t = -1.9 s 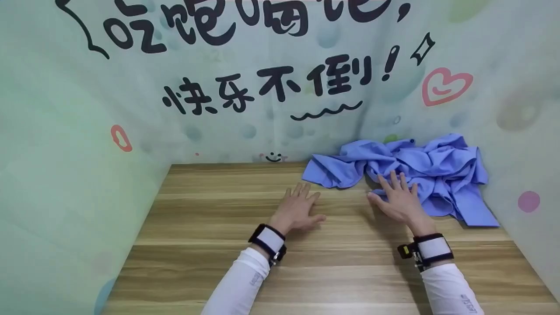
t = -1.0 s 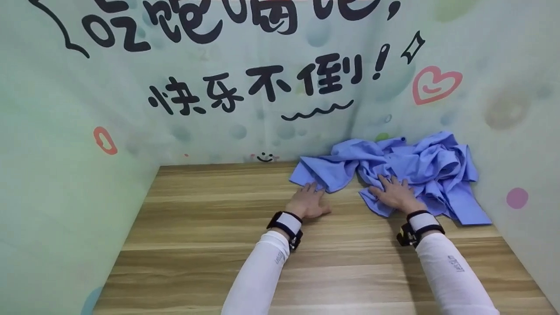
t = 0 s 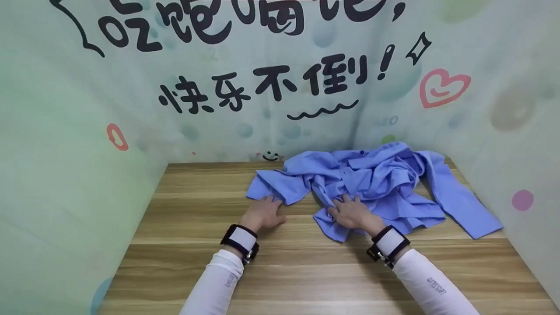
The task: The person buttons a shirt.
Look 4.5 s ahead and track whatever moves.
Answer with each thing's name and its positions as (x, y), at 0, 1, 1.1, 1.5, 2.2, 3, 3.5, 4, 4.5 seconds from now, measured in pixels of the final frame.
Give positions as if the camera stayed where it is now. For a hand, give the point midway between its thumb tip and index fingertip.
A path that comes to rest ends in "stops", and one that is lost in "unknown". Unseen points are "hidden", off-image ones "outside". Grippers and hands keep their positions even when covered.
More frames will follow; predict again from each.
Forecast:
blue button-up shirt: (366, 187) (352, 190) (349, 190) (339, 194) (314, 200) (314, 204) stops
left hand: (283, 203) (309, 187) (311, 191) (301, 198) (268, 204) (209, 207) (176, 207) unknown
right hand: (329, 197) (367, 186) (365, 188) (354, 194) (325, 200) (371, 178) (390, 180) (392, 174) (371, 178)

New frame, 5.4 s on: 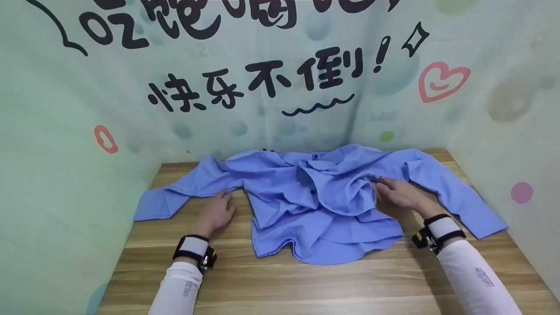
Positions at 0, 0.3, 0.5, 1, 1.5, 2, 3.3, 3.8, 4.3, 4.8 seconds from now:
blue button-up shirt: (315, 202) (315, 203) (315, 202) (315, 203) (318, 216) (315, 222) (316, 219) (316, 220) (316, 226) (316, 226)
left hand: (232, 193) (254, 213) (261, 222) (251, 217) (235, 225) (228, 228) (284, 206) (312, 253) (310, 260) (277, 214)
right hand: (376, 175) (369, 198) (371, 207) (370, 212) (394, 215) (394, 232) (341, 180) (340, 180) (340, 180) (363, 176)

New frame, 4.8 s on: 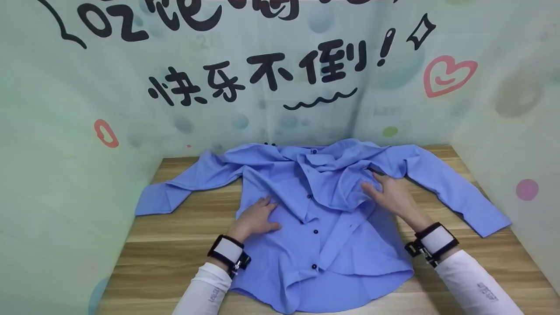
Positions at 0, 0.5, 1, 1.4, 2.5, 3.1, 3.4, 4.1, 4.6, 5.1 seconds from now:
left hand: (278, 209) (277, 207) (277, 207) (278, 207) (278, 206) (305, 203) (308, 196) (313, 206) (283, 187) (265, 190)
right hand: (364, 172) (338, 232) (354, 243) (352, 269) (309, 210) (379, 227) (385, 221) (397, 212) (340, 170) (355, 175)

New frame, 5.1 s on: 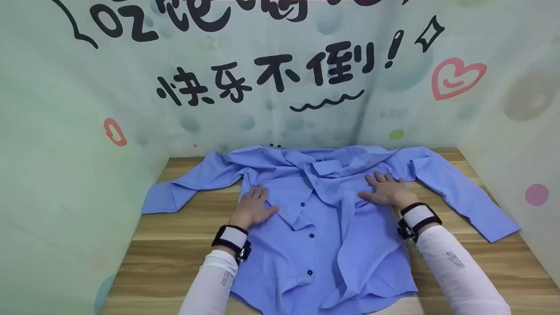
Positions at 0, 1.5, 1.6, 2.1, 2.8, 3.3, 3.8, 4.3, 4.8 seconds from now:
right hand: (361, 178) (315, 186) (318, 182) (347, 179) (329, 149) (320, 163) (310, 153) (307, 159) (304, 165)

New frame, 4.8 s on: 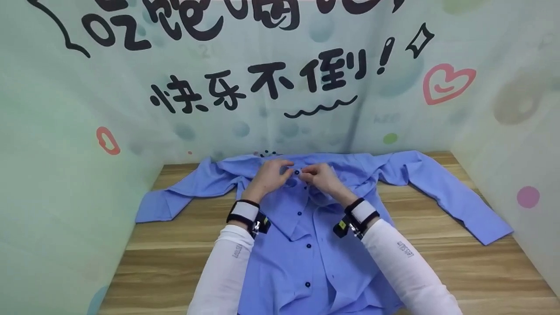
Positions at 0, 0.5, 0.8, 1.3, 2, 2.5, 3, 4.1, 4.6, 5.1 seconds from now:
left hand: (293, 161) (294, 170) (292, 169) (289, 168) (289, 173) (289, 174) (289, 175) (296, 173) stops
right hand: (299, 172) (297, 171) (306, 173) (351, 194) (336, 190) (316, 189) (318, 189) (309, 175) (306, 174) (303, 175)

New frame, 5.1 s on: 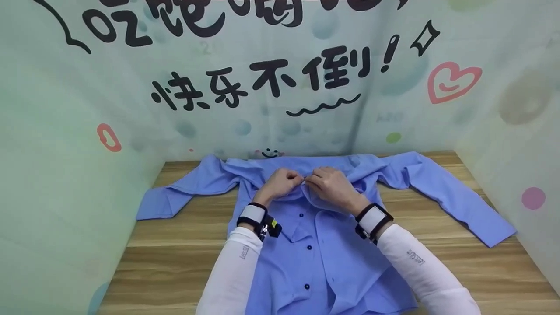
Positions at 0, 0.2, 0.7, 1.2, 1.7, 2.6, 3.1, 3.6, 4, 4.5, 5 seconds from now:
left hand: (298, 175) (300, 175) (307, 176) (310, 175) (309, 173) (293, 194) (301, 189) (303, 203) (296, 203) (290, 205) (290, 204)
right hand: (304, 175) (305, 172) (308, 173) (310, 172) (311, 170) (320, 188) (313, 184) (315, 174) (322, 176) (320, 176) (313, 177)

